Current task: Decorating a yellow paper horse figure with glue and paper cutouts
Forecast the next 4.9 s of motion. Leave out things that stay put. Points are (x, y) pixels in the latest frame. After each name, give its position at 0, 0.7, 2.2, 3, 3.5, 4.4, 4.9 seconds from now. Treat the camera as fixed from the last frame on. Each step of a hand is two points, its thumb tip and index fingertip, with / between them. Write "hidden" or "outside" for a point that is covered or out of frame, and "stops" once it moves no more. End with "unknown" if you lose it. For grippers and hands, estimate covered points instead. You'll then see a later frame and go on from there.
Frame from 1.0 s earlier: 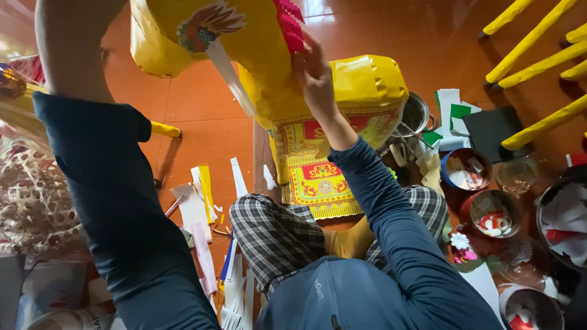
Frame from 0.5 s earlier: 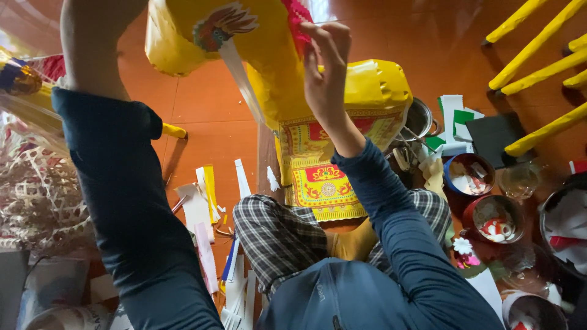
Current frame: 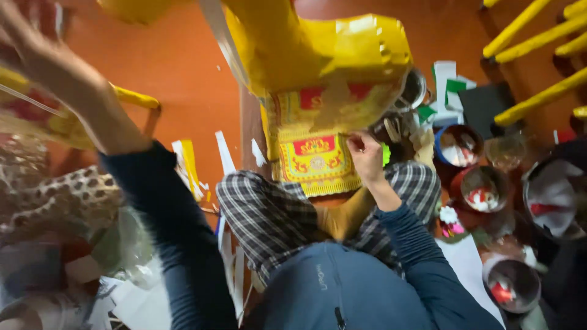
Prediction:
yellow paper horse figure: (307, 66) (329, 42) (255, 41) (250, 104) (246, 104) (290, 56) (293, 61)
thin wooden glue brush: hidden hidden hidden hidden hidden (391, 128) outside
left hand: (4, 15)/outside (293, 136)/(285, 123) (233, 134)/(213, 129) (259, 158)/(248, 153) (273, 161)/(262, 157) (271, 149)/(260, 139) (273, 145)/(260, 136)
right hand: (346, 140)/(347, 135) (314, 165)/(307, 151) (312, 110)/(301, 99) (351, 102)/(351, 95) (397, 120)/(406, 111) (389, 131)/(385, 126) (417, 29)/(417, 18)

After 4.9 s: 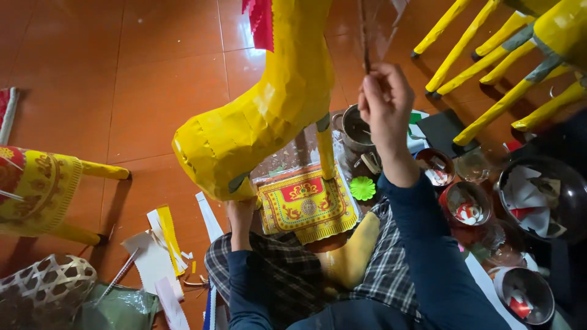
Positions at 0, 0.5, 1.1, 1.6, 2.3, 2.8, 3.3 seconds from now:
yellow paper horse figure: (266, 117) (262, 122) (251, 130) (282, 120) (277, 120) (276, 119) (260, 128)
thin wooden glue brush: (365, 44) (362, 62) (323, 136) (238, 192) (261, 182) (315, 151) (360, 113)
right hand: (368, 79)/(365, 71) (362, 81)/(363, 77) (336, 159)/(332, 158) (260, 204)/(259, 202) (277, 199)/(276, 196) (326, 172)/(324, 177) (361, 136)/(360, 136)

